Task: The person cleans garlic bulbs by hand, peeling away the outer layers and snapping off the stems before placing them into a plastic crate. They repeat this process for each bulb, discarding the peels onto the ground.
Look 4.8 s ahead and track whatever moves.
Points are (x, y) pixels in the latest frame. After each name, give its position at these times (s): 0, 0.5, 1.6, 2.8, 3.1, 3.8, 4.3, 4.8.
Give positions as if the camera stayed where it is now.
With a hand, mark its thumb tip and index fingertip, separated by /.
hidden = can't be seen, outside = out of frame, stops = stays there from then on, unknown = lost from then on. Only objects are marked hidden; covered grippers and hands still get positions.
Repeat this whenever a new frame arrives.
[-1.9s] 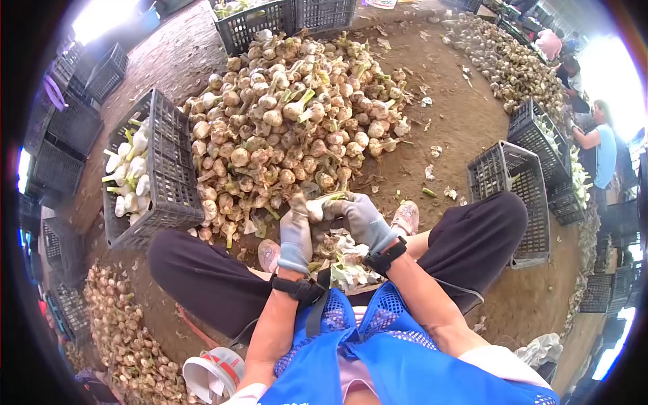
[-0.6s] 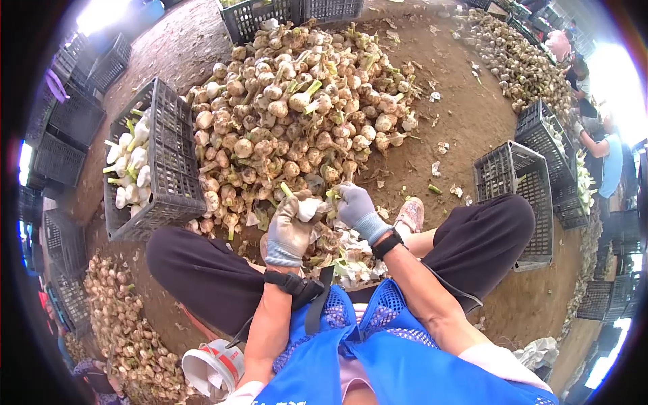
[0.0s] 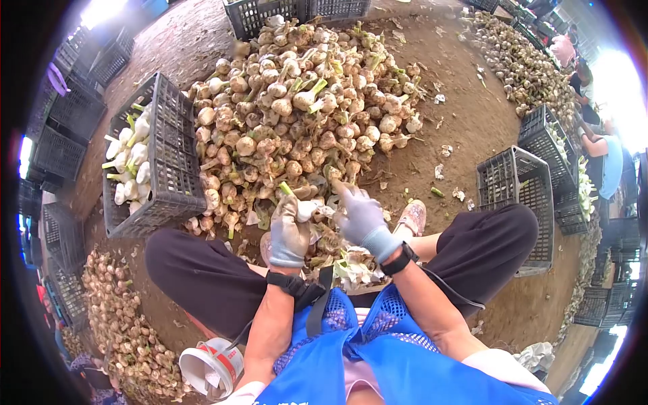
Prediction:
garlic bulb with green stem: hidden hidden hidden (330, 201) (332, 206) (324, 202) (330, 205) (331, 218)
small thin knife: (339, 188) (307, 212) hidden hidden hidden hidden hidden hidden
left hand: (290, 196)/(306, 192) (276, 201)/(286, 193) (279, 192)/(289, 189) (331, 199)/(328, 187) (326, 201)/(327, 194) (314, 190)/(318, 188) (325, 202)/(322, 191) (317, 206)/(323, 201)
right hand: (343, 214)/(341, 183) (316, 234)/(303, 213) (340, 108)/(342, 112) (340, 192)/(337, 191) (348, 197)/(343, 199) (340, 206)/(336, 202) (339, 212)/(331, 206) (349, 205)/(352, 205)

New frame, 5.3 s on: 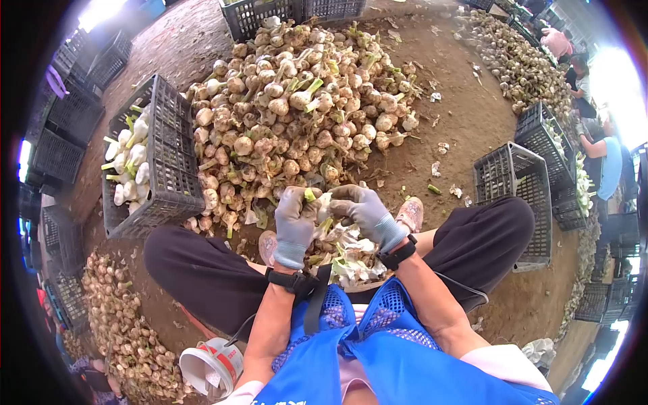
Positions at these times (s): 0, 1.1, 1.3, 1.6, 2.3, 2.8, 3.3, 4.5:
garlic bulb with green stem: (321, 207) (318, 208) (323, 208) (327, 212) (309, 200) hidden hidden hidden
left hand: (315, 201)/(314, 194) (306, 202)/(314, 194) (311, 203)/(322, 195) (327, 208)/(332, 201) (292, 195)/(294, 191) (269, 193)/(278, 191) (284, 187)/(293, 187) (302, 195)/(322, 189)
right hand: (332, 203)/(331, 197) (332, 201)/(331, 198) (338, 201)/(335, 198) (338, 208)/(335, 198) (348, 216)/(344, 185) (323, 34)/(315, 37) (359, 195)/(369, 190) (339, 196)/(333, 191)

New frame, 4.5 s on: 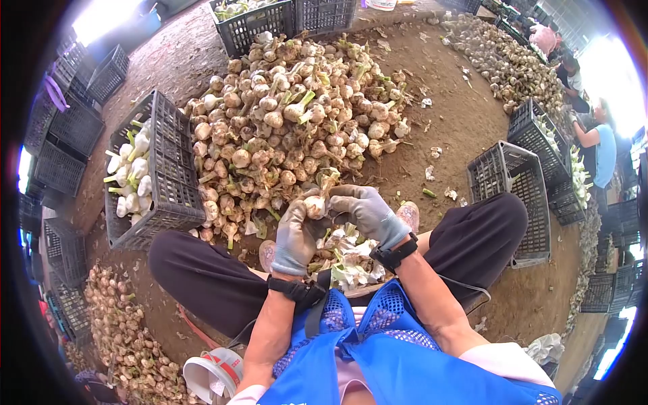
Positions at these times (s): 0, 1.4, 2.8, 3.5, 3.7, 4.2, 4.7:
garlic bulb with green stem: (315, 207) (312, 209) (322, 219) (313, 207) (304, 208) (305, 214) (306, 217)
left hand: (297, 201)/(316, 195) (294, 199)/(309, 194) (314, 216)/(322, 202) (303, 201)/(305, 192) (293, 202)/(295, 194) (297, 202)/(295, 201) (299, 205)/(296, 205)
right hand: (332, 200)/(327, 196) (345, 197)/(336, 190) (327, 205)/(329, 205) (347, 212)/(342, 205) (341, 215)/(342, 203) (316, 214)/(318, 207) (311, 217)/(313, 202)

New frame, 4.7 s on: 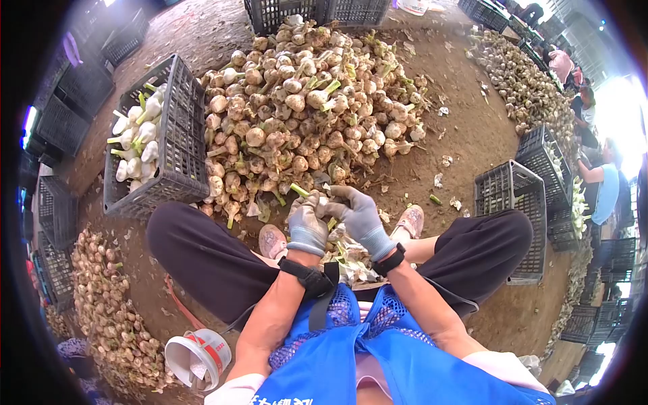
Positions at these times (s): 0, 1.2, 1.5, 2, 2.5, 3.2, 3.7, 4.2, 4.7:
garlic bulb with green stem: (320, 206) (316, 192) (322, 194) (317, 192) (300, 195) hidden hidden hidden hidden
small thin knife: hidden hidden hidden (346, 188) (338, 206) hidden hidden (351, 152) (348, 155)
left hand: (314, 192)/(311, 192) (297, 181)/(310, 173) (307, 179)/(319, 175) (301, 180)/(310, 177) (277, 179)/(292, 178) (272, 183)/(278, 182) (279, 182)/(288, 180) (287, 191)/(293, 191) (281, 197)/(288, 196)
right hand: (326, 206)/(330, 191) (351, 192)/(348, 183) (345, 187)/(344, 167) (353, 212)/(346, 201) (340, 227)/(337, 203) (330, 61)/(327, 68) (346, 242)/(348, 237) (346, 164)/(347, 160) (327, 179)/(321, 169)

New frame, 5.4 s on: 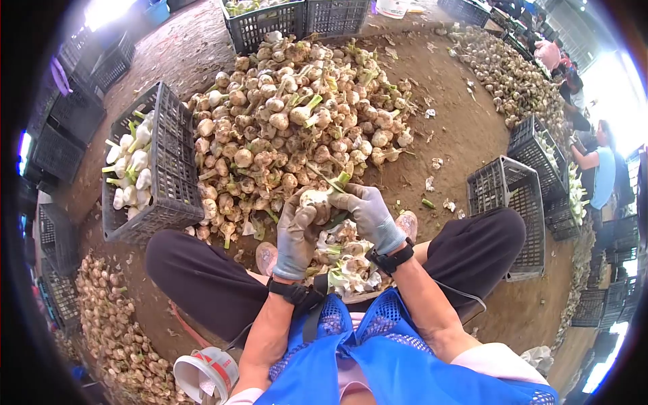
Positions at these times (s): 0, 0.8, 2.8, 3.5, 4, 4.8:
garlic bulb with thick green stem: (316, 204) (310, 210) (316, 223) (317, 229) (327, 223) (298, 220)
left hand: (310, 212)/(310, 193) (298, 209)/(301, 200) (299, 209)/(301, 199) (301, 204)/(311, 204) (328, 215)/(324, 215) (272, 209)/(283, 205)
right hand: (336, 197)/(330, 193) (334, 210)/(329, 210) (347, 240)/(337, 239) (334, 217)/(328, 212) (330, 227)/(328, 212) (336, 239)/(335, 215)

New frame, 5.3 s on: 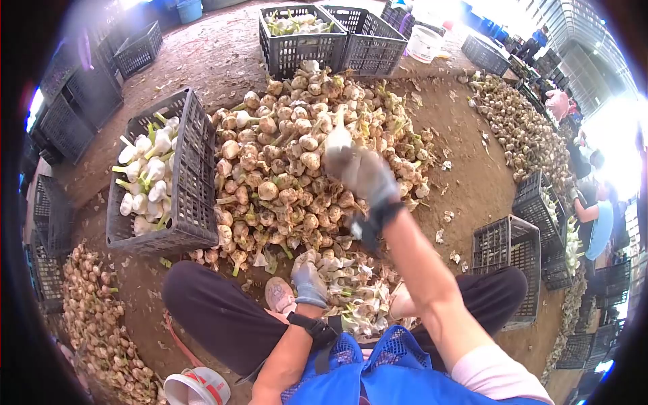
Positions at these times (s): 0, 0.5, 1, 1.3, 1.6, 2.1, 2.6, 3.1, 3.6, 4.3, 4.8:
garlic bulb with pale stem: hidden hidden hidden hidden hidden hidden hidden (341, 253) (348, 258) (352, 262) (339, 264)
heap of garlic peels: (358, 294) (358, 294) (356, 300) (365, 314) hidden hidden hidden hidden hidden hidden hidden
left hand: (308, 249)/(312, 250) (308, 251)/(321, 257) (286, 251)/(301, 256) (304, 246)/(314, 251) (312, 244)/(322, 248) (293, 253)/(293, 244) (298, 251)/(304, 247) (341, 254)/(340, 241) (345, 255)/(347, 247) (362, 266)/(346, 246) (324, 248)/(349, 262)
right hand: (346, 150)/(336, 146) (567, 217)/(558, 205) (342, 297)/(335, 280) (375, 326)/(371, 316) (425, 374)/(425, 368) (498, 226)/(497, 207) (355, 207)/(358, 205) (360, 246)/(357, 244) (369, 252)/(363, 249) (366, 262)/(362, 258) (364, 266)/(357, 253)

